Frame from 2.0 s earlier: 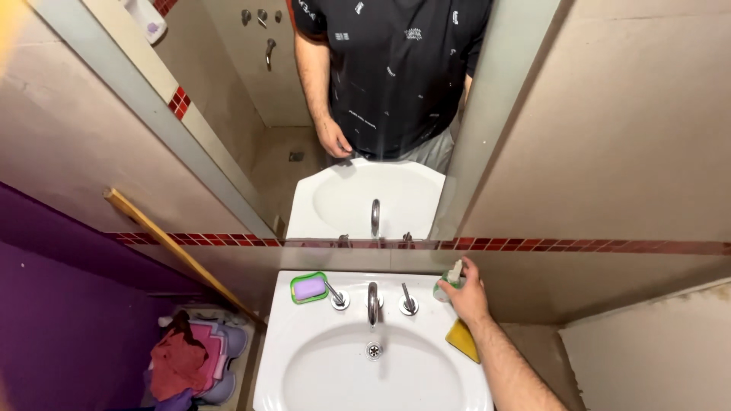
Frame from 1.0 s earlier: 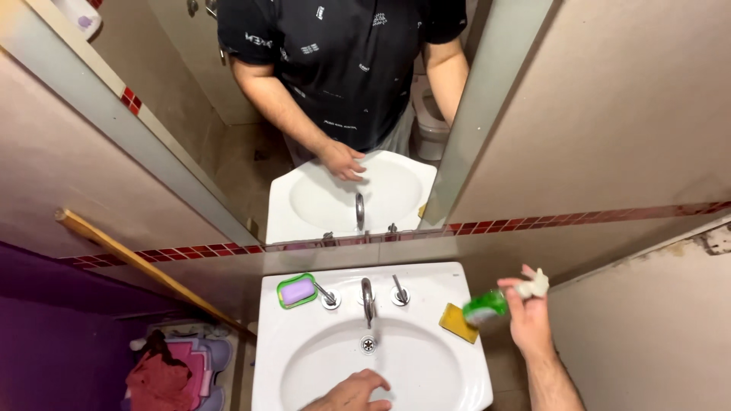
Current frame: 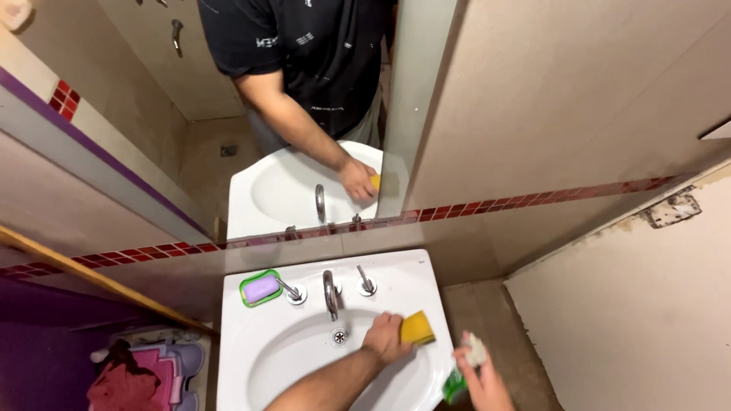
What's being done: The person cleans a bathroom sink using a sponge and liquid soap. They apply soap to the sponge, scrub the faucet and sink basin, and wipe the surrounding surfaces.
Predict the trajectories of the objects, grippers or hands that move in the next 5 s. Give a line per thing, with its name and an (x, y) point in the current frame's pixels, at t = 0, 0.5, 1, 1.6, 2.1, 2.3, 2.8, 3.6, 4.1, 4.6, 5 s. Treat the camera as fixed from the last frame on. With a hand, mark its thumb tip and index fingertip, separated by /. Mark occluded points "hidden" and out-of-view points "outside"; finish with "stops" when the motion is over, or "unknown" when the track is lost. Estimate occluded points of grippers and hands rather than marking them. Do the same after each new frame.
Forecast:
green spray bottle: (461, 373) (425, 270) stops
yellow sponge: (415, 329) (322, 399) (317, 381) (327, 396) (335, 386) (336, 383) (366, 369) (381, 359) (375, 369) (384, 381) (379, 383)
left hand: (413, 344)/(402, 325) outside/(310, 403) (328, 401)/(311, 379) (333, 407)/(327, 376) (326, 387)/(318, 390) (316, 373)/(317, 381) (326, 363)/(318, 372) (310, 383)/(316, 358) (280, 318)/(271, 297) (273, 309)/(266, 273) (271, 311)/(263, 276)
right hand: (463, 361)/(460, 344) (426, 261)/(432, 243) (419, 277)/(452, 248) (346, 396)/(345, 371) (352, 387)/(360, 363) (353, 386)/(360, 363) (380, 374)/(390, 352) (395, 361)/(404, 342) (391, 370)/(398, 350) (401, 368)/(403, 360) (396, 372)/(399, 362)

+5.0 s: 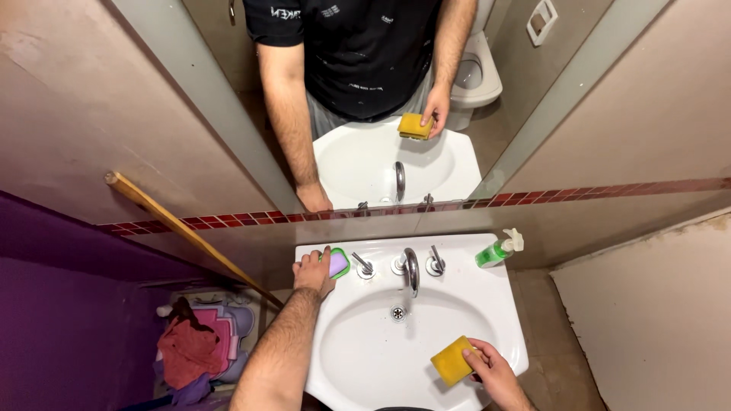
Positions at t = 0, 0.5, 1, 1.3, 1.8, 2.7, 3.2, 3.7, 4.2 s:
yellow sponge: (455, 361) (456, 359) (439, 356) (426, 380) (451, 332) (434, 384) (393, 378) (386, 369) (415, 378)
green soap dish with purple soap bar: (332, 264) (339, 305) (401, 349) (418, 338) (463, 378) outside outside outside outside
left hand: (334, 283)/(327, 248) (339, 325)/(334, 288) (396, 372)/(399, 324) (418, 361)/(413, 314) (447, 398)/(464, 352) outside/(425, 381) outside/(385, 358) (373, 360)/(394, 369) (405, 367)/(422, 387)
right hand: (467, 352)/(466, 342) (469, 353)/(465, 341) (451, 359)/(459, 348) (439, 381)/(445, 370) (464, 335)/(470, 329) outside/(442, 380) (412, 403)/(411, 383) (403, 399)/(397, 381) outside/(401, 402)

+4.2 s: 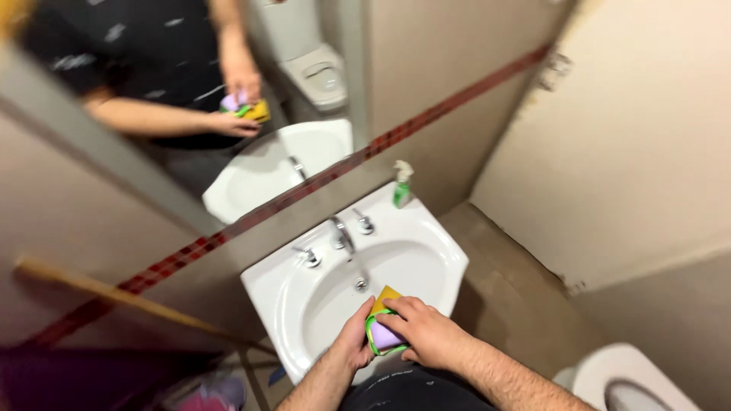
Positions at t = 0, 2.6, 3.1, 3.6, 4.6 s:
yellow sponge: (386, 300) (514, 317) (482, 319) (421, 320) (362, 334)
left hand: (374, 297)/(395, 305) (511, 299)/(507, 314) (473, 304)/(481, 320) (413, 315)/(413, 315) (358, 341)/(347, 323)
right hand: (406, 361)/(379, 317) outside unknown

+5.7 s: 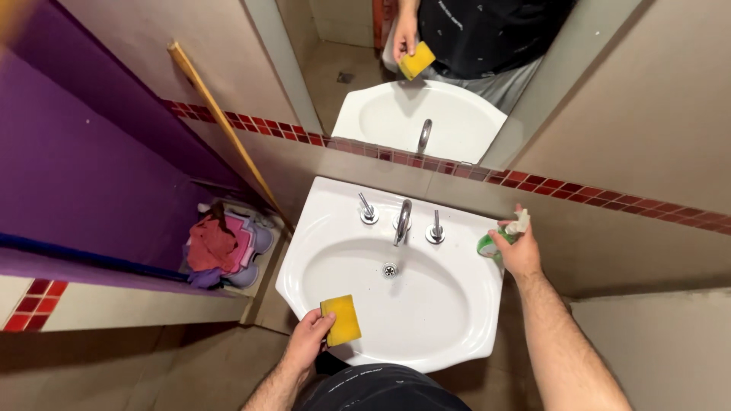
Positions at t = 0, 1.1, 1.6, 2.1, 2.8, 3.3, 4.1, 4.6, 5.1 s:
green spray bottle: (498, 239) (415, 360) (401, 358) (402, 356) (402, 362) (403, 349) (404, 357) (402, 354) (397, 342)
yellow sponge: (340, 321) (361, 288) (357, 286) (358, 287) (360, 281) (364, 283) (366, 283) (366, 286) (342, 282)
left hand: (332, 314)/(336, 313) (357, 290)/(352, 281) (352, 288)/(349, 277) (354, 291)/(350, 278) (355, 282)/(350, 270) (361, 287)/(354, 272) (362, 287)/(354, 273) (364, 289)/(357, 274) (337, 280)/(333, 272)
right hand: (493, 233)/(520, 207) (386, 323)/(389, 325) (379, 320)/(383, 322) (381, 315)/(386, 318) (376, 323)/(378, 322) (379, 312)/(384, 311) (375, 321)/(384, 325) (376, 318)/(382, 320) (372, 308)/(377, 305)

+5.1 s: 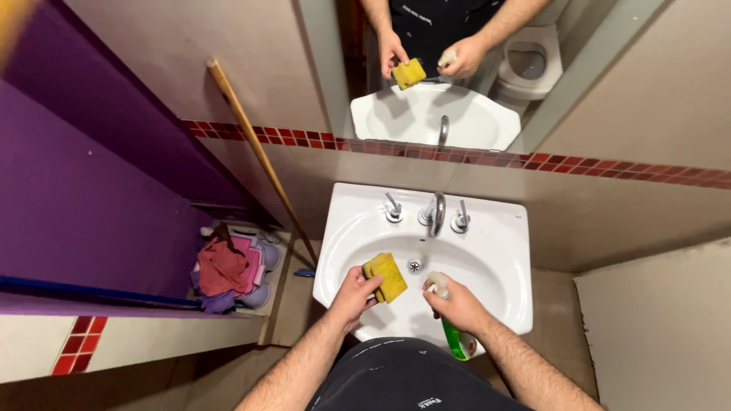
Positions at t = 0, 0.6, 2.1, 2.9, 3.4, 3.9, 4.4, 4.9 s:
green spray bottle: (453, 325) (490, 310) (506, 359) (514, 384) (493, 367) (456, 305) (530, 336) (528, 360)
yellow sponge: (385, 277) (351, 278) (338, 280) (339, 283) (334, 288) (334, 291) (338, 289) (358, 279)
left hand: (382, 276)/(373, 269) (352, 267)/(352, 261) (329, 264)/(336, 262) (332, 266)/(337, 263) (326, 272)/(332, 269) (326, 275)/(329, 272) (331, 272)/(334, 271) (352, 262)/(354, 255)
right hand: (424, 296)/(427, 294) (468, 276)/(473, 272) (470, 326)/(476, 316) (479, 345)/(483, 339) (460, 332)/(463, 321) (433, 275)/(447, 276) (519, 293)/(533, 299) (519, 313)/(527, 315)

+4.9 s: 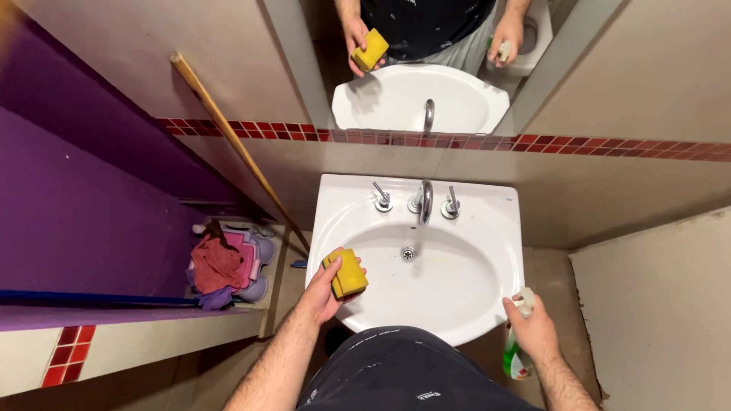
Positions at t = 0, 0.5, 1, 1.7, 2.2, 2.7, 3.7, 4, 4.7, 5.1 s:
green spray bottle: (519, 345) (525, 218) (515, 195) stops
yellow sponge: (346, 274) (367, 270) (389, 257) (383, 259) (386, 261) (394, 268) (411, 260) (400, 250) (394, 238) (383, 240)
left hand: (339, 258)/(342, 250) (371, 253)/(368, 249) (379, 231)/(392, 239) (377, 230)/(386, 242) (376, 233)/(389, 244) (409, 247)/(408, 259) (333, 287)/(342, 288) (323, 282)/(332, 284) (302, 281)/(311, 283) (293, 284)/(301, 287)
right hand: (509, 300)/(518, 300) (527, 205)/(545, 188) (517, 183)/(535, 168) (504, 190)/(530, 169) (486, 239)/(505, 232) (401, 260)/(392, 260) (398, 236)/(401, 253) (389, 227)/(393, 245) (384, 213)/(389, 234) (390, 228)/(383, 214)

